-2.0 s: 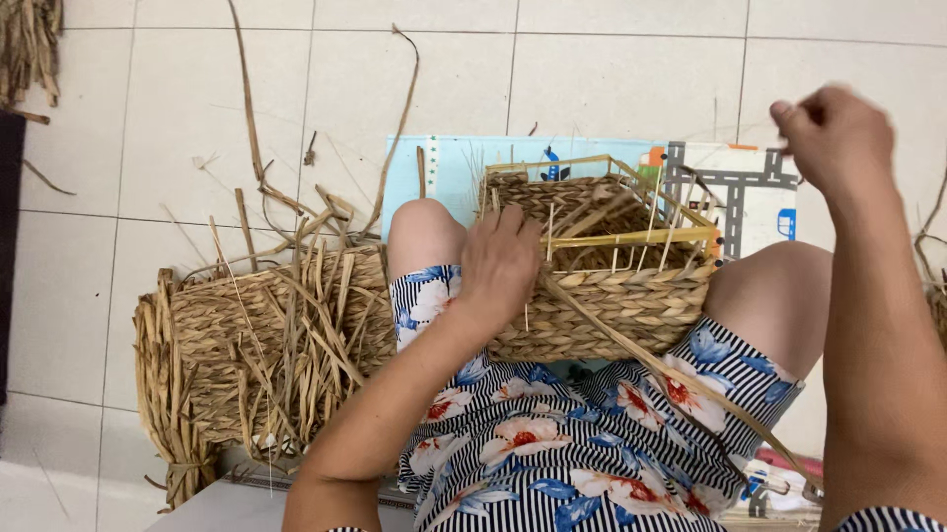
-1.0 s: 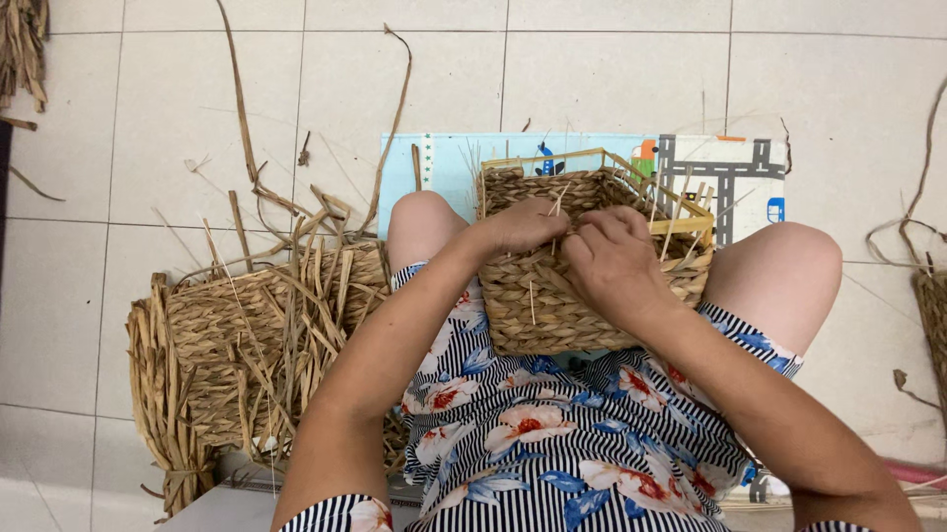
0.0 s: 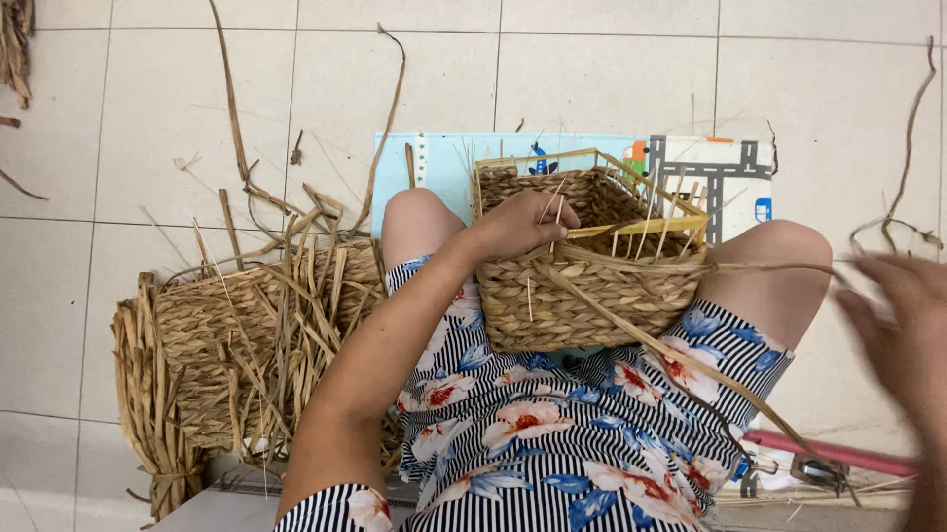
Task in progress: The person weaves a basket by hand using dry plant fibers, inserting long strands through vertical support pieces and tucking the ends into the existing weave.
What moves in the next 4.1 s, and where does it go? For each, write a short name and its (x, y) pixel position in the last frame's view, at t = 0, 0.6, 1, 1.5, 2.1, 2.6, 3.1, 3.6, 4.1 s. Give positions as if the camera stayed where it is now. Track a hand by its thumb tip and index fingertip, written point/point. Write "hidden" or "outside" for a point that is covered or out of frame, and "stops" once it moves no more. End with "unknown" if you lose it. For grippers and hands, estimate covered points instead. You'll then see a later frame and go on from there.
long dry fiber strand: (681, 362) (681, 362) (681, 362) (571, 274) (585, 247) (728, 332) (725, 346) (726, 349) (725, 338)
long dry fiber strand: (725, 267) (789, 245) (534, 286) (468, 367) stops
left hand: (564, 234)/(572, 226) (570, 236)/(568, 233) (563, 256)/(553, 250) (539, 262)/(555, 239) (549, 261)/(561, 240) (555, 259)/(550, 231) (557, 164)/(558, 191) (567, 243)/(555, 247) (537, 230)/(536, 216)
right hand: (840, 300)/(858, 274) (633, 260)/(634, 255) (521, 317)/(518, 320) (562, 287)/(582, 283) (591, 251)/(604, 249) (567, 298)/(580, 250) (560, 276)/(558, 267) (559, 280)/(559, 284) (556, 287)/(546, 288)

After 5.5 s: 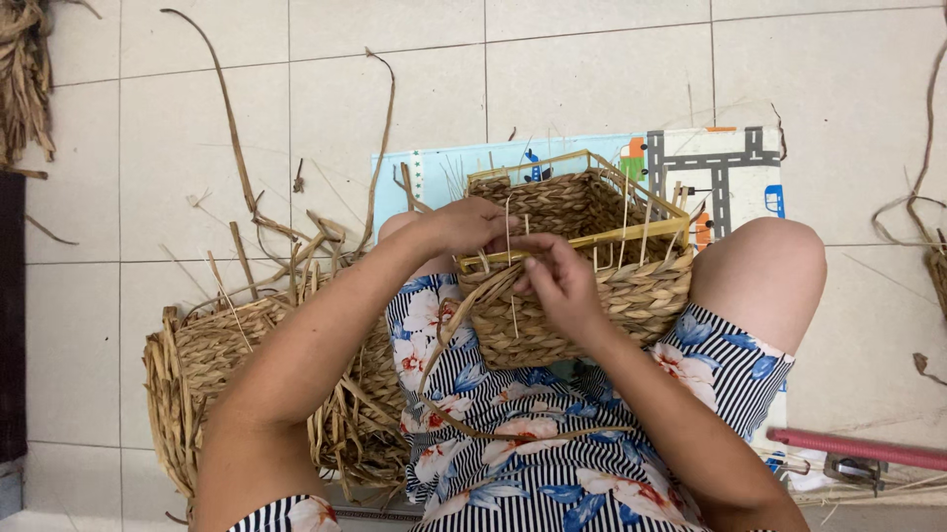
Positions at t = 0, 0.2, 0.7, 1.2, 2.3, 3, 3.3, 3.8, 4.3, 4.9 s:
long dry fiber strand: (496, 236) (428, 204) (434, 205) (465, 226) (467, 226) (422, 329) (400, 342) (334, 443) (348, 344) (446, 394)
long dry fiber strand: (423, 387) (423, 387) (423, 387) (430, 404) (448, 415) (455, 422) (458, 424) (458, 427) (447, 423) (359, 408)
left hand: (517, 224)/(499, 249) (526, 207)/(508, 238) (535, 180)/(526, 196) (501, 284)/(496, 278) (504, 291)/(502, 270) (470, 316)/(451, 293) (450, 342)/(452, 327) (365, 348)/(278, 369) (467, 256)/(476, 252) (496, 306)/(504, 299)
right hand: (534, 260)/(528, 246) (520, 255)/(518, 250) (502, 264)/(506, 250) (541, 252)/(536, 235) (513, 353)/(516, 321) (463, 370)/(462, 335) (457, 379)/(461, 343) (474, 378)/(462, 367) (473, 336)/(456, 319) (535, 244)/(528, 234)

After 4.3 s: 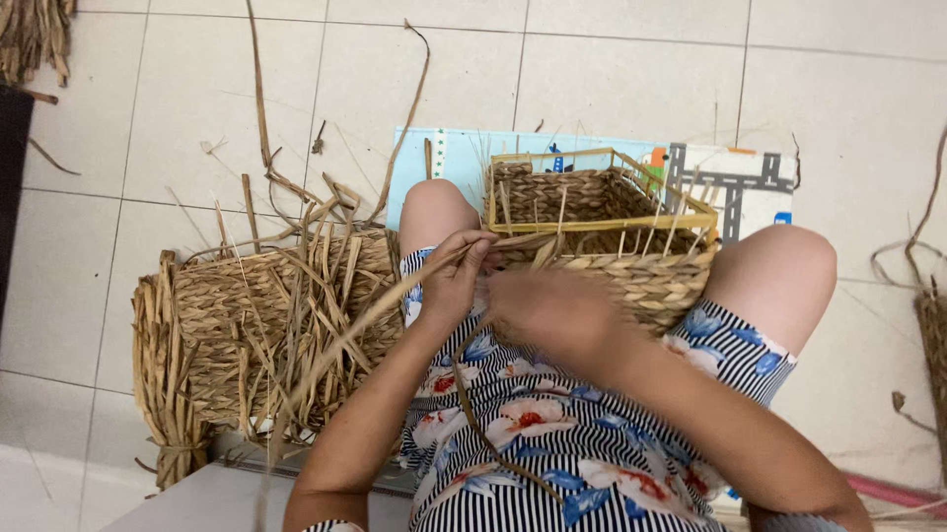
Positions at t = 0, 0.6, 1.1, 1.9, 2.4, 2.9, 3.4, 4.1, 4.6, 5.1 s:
long dry fiber strand: (363, 322) (455, 382) (541, 273) (488, 340) (394, 347) (406, 284) (435, 252) (431, 266) (431, 263) (438, 263)
long dry fiber strand: (471, 414) (381, 390) (405, 411) (399, 407) (354, 376) (491, 276) (504, 277) (514, 265) stops
left hand: (491, 245)/(499, 242) (516, 299)/(525, 293) (536, 275)/(537, 258) (509, 261)/(508, 254) (504, 237)/(511, 236) (501, 246)/(506, 232) (511, 270)/(514, 258) (512, 272)/(497, 265) (506, 271)/(497, 258) (496, 294)/(509, 267)
right hand: (502, 327)/(489, 309) (561, 240)/(555, 229) (551, 239)/(546, 234) (543, 234)/(530, 222) (537, 223)/(532, 214) (525, 245)/(528, 237) (521, 245)/(524, 236) (520, 231)/(524, 230) stops

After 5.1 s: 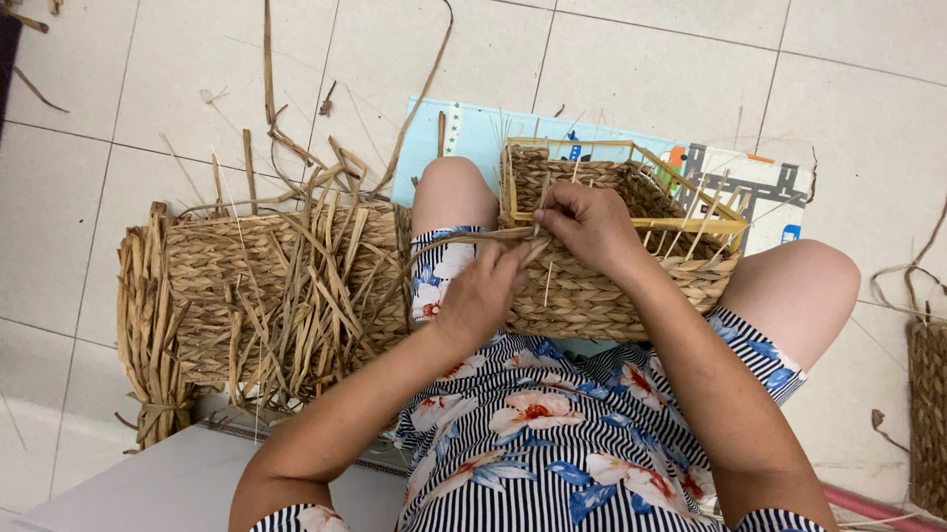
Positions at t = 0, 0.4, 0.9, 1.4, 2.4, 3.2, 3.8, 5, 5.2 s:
long dry fiber strand: (451, 238) (511, 227) (443, 205) (433, 186) (504, 212) (504, 224) (506, 228) (495, 215) (455, 202)
long dry fiber strand: (530, 254) (499, 251) (451, 245) (513, 248) (460, 257) (467, 268) (565, 321) (467, 279) (465, 279)
left hand: (508, 276)/(525, 249) (499, 222)/(495, 224) (407, 201)/(409, 189) (512, 261)/(509, 259) (527, 231)/(511, 216) (520, 231)/(519, 211) (503, 224)/(501, 214) (474, 203)/(471, 196) (415, 196)/(414, 194)
right hand: (536, 215)/(545, 218) (537, 219)/(547, 217) (521, 232)/(526, 223) (529, 218)/(530, 216) (536, 236)/(539, 230) (530, 242)/(539, 219) (541, 241)/(539, 234) (565, 235)/(553, 227) (567, 233)/(560, 224)

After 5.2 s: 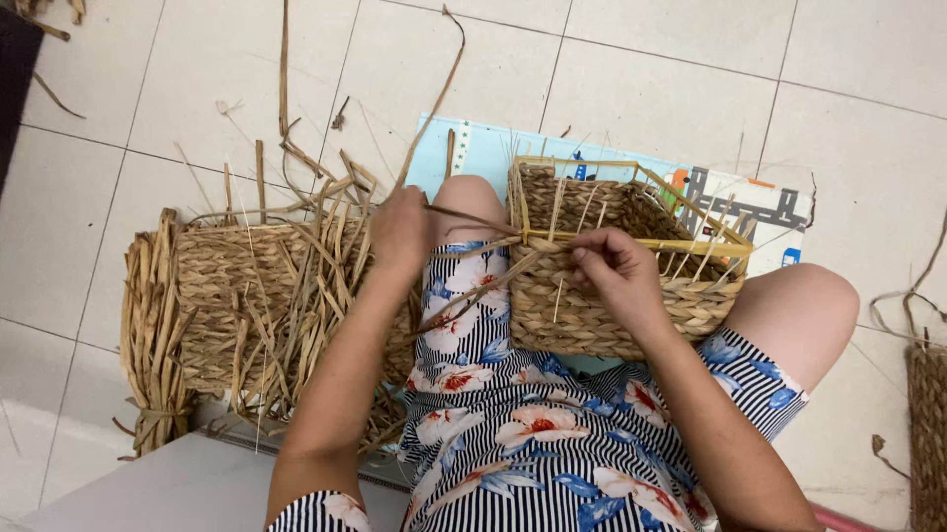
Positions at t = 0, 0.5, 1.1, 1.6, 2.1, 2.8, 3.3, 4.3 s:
woven basket with yellow frame: (624, 259) (621, 259) (619, 262) (622, 262) (628, 263) (597, 234) (598, 254) (583, 230)
long dry fiber strand: (466, 219) (463, 234) (499, 250) (511, 243) (504, 243) (594, 188) (542, 246) (627, 278)
long dry fiber strand: (473, 294) (466, 300) (466, 300) (483, 279) (501, 257) (522, 305) (530, 353) (574, 368)
left hand: (427, 212)/(426, 210) (419, 228)/(420, 236) (495, 248)/(490, 246) (489, 259)/(504, 248) (498, 238)/(501, 234) (446, 131)/(443, 125) (444, 83)/(451, 96) (547, 235)/(542, 221)
right hand: (577, 253)/(569, 244) (538, 237)/(532, 217) (538, 237)/(528, 225) (542, 237)/(533, 225) (524, 250)/(530, 241) (661, 291)/(672, 289) (678, 342)/(685, 335) (735, 279)/(744, 268)

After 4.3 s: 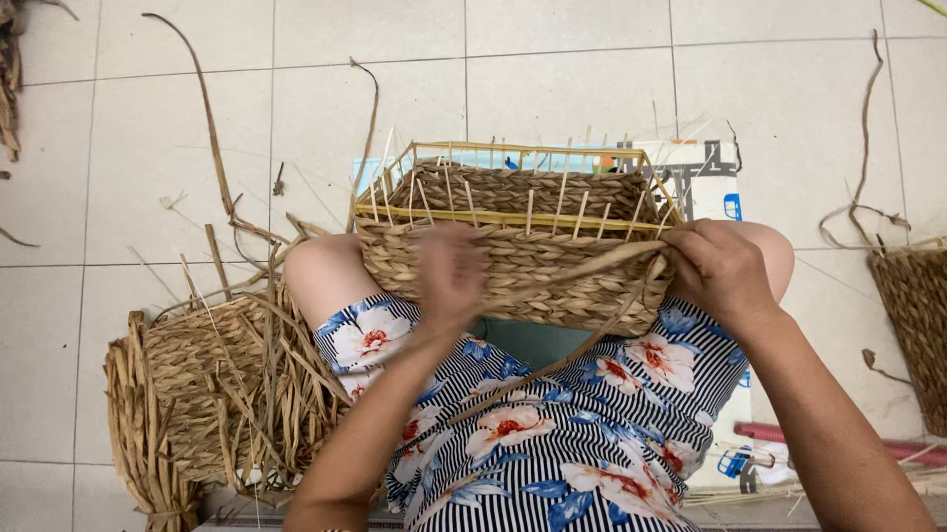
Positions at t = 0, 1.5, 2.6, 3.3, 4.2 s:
woven basket with yellow frame: (518, 236) (543, 231) (506, 252) (506, 241) (511, 241)
long dry fiber strand: (570, 272) (574, 254) (444, 284) (483, 283) (510, 276)
long dry fiber strand: (547, 369) (577, 371) (547, 390) (643, 310) (650, 284)
flat pale fiber strand: hidden (237, 316) (575, 288) (524, 282) (581, 268)
left hand: (485, 250)/(476, 238) (259, 321)/(267, 322) (572, 296)/(567, 279) (645, 264)/(642, 255) (645, 298)/(634, 282)
right hand: (667, 249)/(670, 236) (698, 228)/(703, 232) (591, 284)/(591, 273) (662, 286)/(657, 280) (664, 240)/(665, 245)

